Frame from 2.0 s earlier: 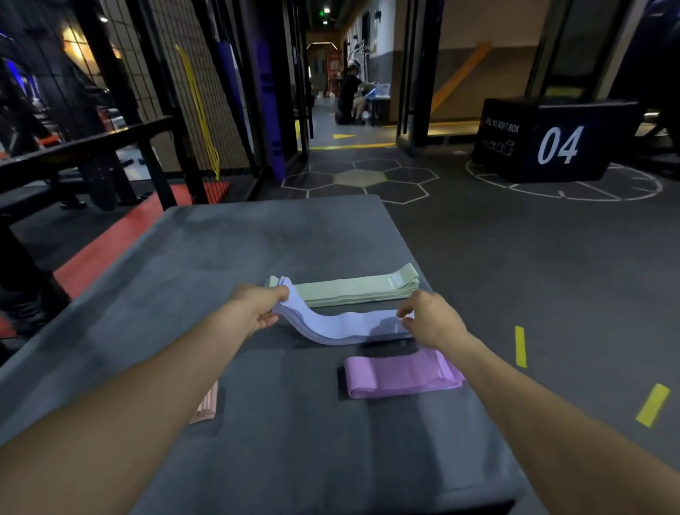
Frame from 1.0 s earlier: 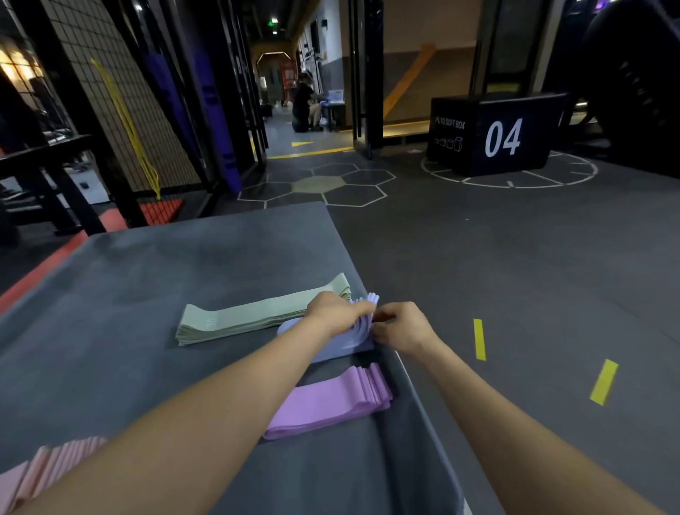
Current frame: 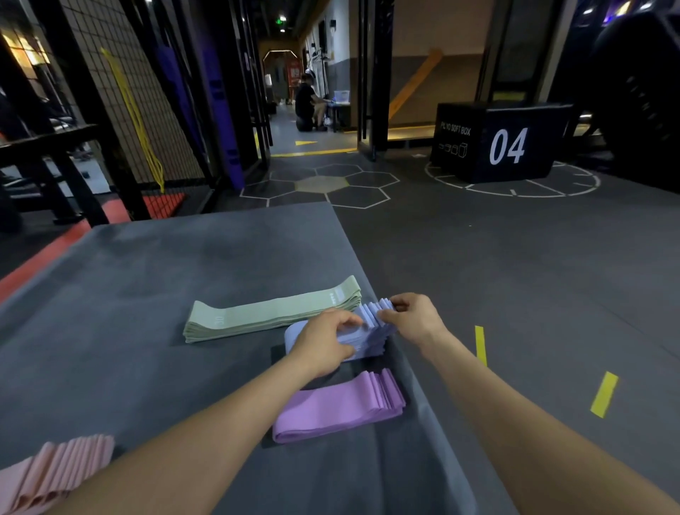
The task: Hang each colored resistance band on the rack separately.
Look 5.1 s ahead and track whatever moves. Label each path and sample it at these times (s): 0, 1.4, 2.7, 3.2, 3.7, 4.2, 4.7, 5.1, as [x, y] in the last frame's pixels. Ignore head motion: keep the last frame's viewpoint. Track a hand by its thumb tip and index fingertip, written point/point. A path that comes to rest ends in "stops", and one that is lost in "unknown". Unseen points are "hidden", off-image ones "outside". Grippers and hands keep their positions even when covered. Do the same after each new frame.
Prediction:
blue resistance band bundle: [351, 336] [331, 340] stops
green resistance band bundle: [273, 312] [250, 311] [273, 293] [300, 288] [310, 287] [309, 292] [300, 293] [296, 294]
left hand: [351, 342]/[360, 317] [203, 321]/[188, 326] [278, 255]/[274, 253] [301, 273]/[318, 253] [296, 315]/[280, 287] [295, 311]/[284, 289] [295, 311]/[285, 288] [292, 307]/[284, 285]
right hand: [377, 316]/[382, 309] [290, 303]/[283, 306] [290, 262]/[289, 265] [305, 247]/[318, 262] [324, 265]/[338, 269] [332, 275]/[347, 278] [300, 304]/[295, 277] [301, 304]/[292, 280]

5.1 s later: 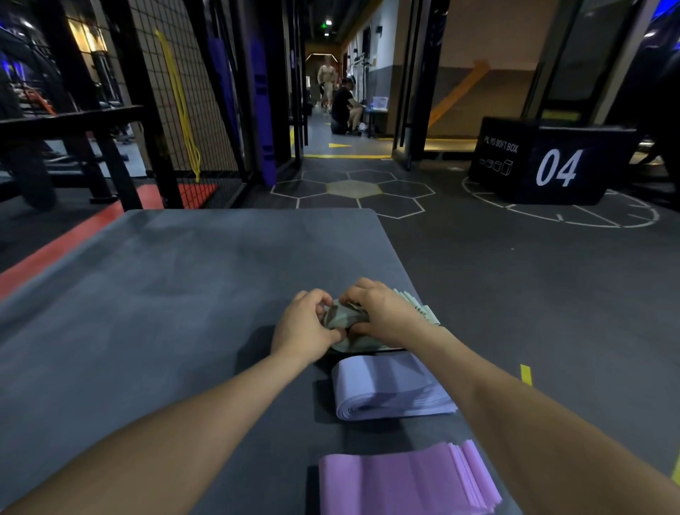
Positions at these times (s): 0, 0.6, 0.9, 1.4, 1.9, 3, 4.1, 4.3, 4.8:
green resistance band bundle: [356, 323] [374, 296] [281, 225] outside hidden hidden hidden hidden hidden
left hand: [339, 332]/[333, 305] [354, 271]/[337, 245] [294, 209]/[265, 173] outside unknown
right hand: [351, 330]/[342, 299] [356, 255]/[354, 244] [287, 181]/[287, 164] unknown

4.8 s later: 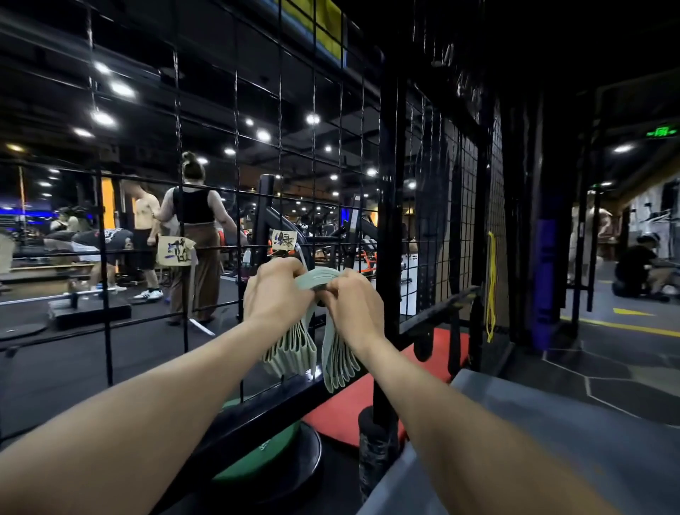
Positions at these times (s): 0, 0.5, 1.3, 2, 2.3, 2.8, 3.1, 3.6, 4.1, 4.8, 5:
green resistance band bundle: [318, 303] [319, 304] [325, 326] [325, 331] [326, 330] [320, 328] stops
left hand: [312, 288]/[309, 282] [312, 277]/[306, 259] [308, 293]/[306, 275] [303, 324]/[298, 280] [313, 360]/[303, 289] [362, 402]/[360, 353] outside/[456, 498] outside outside outside outside
right hand: [321, 288]/[325, 295] [321, 286]/[321, 291] [322, 304]/[332, 262] [343, 323]/[339, 304] [337, 334]/[333, 294] [406, 400]/[409, 347] outside/[519, 484] outside outside outside outside

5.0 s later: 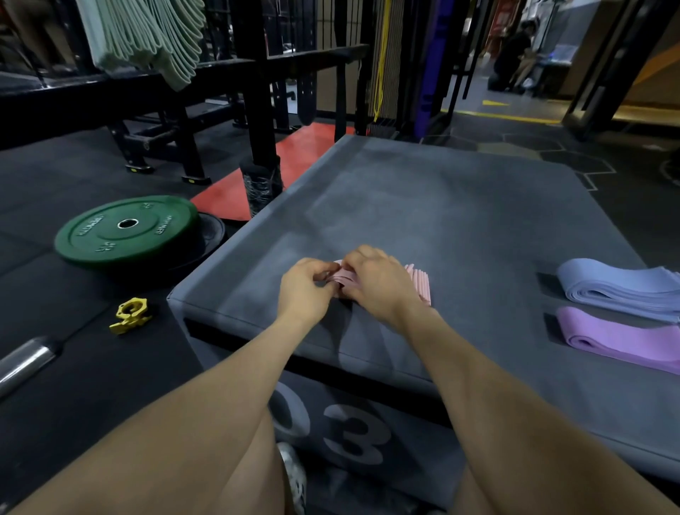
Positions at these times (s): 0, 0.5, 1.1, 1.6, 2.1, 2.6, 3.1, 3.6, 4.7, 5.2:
pink resistance band bundle: [367, 281] [370, 282] [363, 259] [279, 201] outside hidden outside outside outside outside
left hand: [333, 285]/[335, 266] [350, 271]/[348, 259] [368, 211]/[354, 179] [211, 162]/[237, 134] unknown
right hand: [339, 279]/[343, 260] [361, 264]/[362, 255] [403, 243]/[390, 216] [299, 61]/[295, 71] outside unknown

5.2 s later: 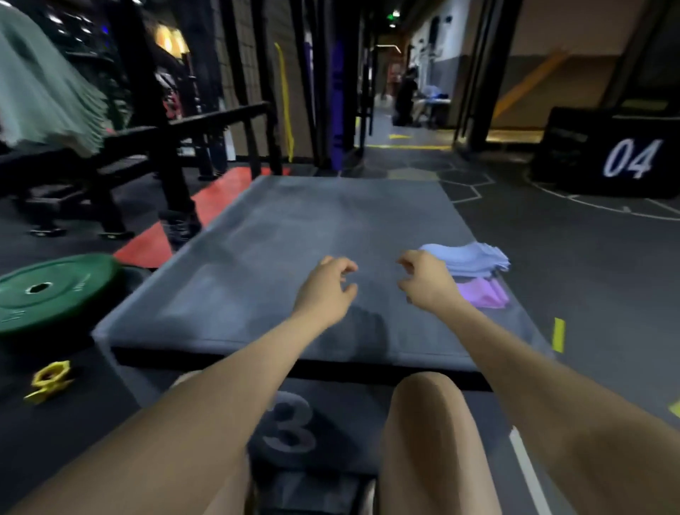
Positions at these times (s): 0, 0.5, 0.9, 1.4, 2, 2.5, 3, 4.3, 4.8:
purple resistance band bundle: [481, 293] [481, 293] [461, 279] [457, 270] [309, 260] outside hidden hidden hidden
left hand: [352, 286]/[355, 271] [405, 307]/[406, 293] [404, 302]/[407, 292] [404, 298]/[406, 288] [312, 221]/[300, 212] [77, 175]/[41, 150] outside unknown
right hand: [406, 281]/[400, 263] [432, 302]/[435, 281] [428, 295]/[429, 286] [444, 282]/[443, 278] [331, 209]/[336, 210] [92, 153]/[89, 149] outside unknown

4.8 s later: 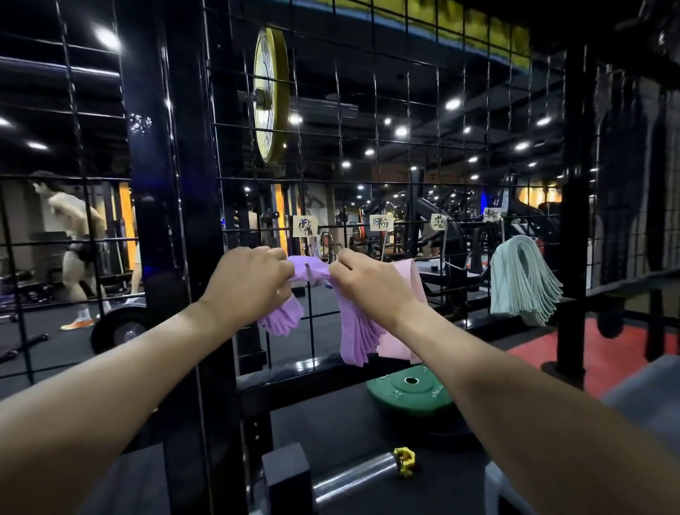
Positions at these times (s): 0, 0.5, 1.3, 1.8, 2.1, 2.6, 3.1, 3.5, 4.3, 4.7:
purple resistance band bundle: [317, 292] [336, 326] [336, 323] [326, 327] [321, 330] [324, 330] [330, 327] [330, 325] [316, 332] hidden
left hand: [275, 291]/[273, 294] [313, 302]/[317, 297] [323, 304]/[319, 310] [307, 297]/[312, 300] [311, 279]/[305, 276] [322, 277]/[322, 274] [318, 277]/[324, 273] [309, 299]/[314, 282] [465, 334]/[467, 317] outside
right hand: [348, 295]/[345, 285] [344, 281]/[344, 281] [348, 304]/[342, 300] [342, 310]/[337, 302] [334, 279]/[335, 258] [331, 264]/[329, 268] [331, 264]/[335, 272] [337, 303]/[333, 285] [499, 356]/[494, 327] outside

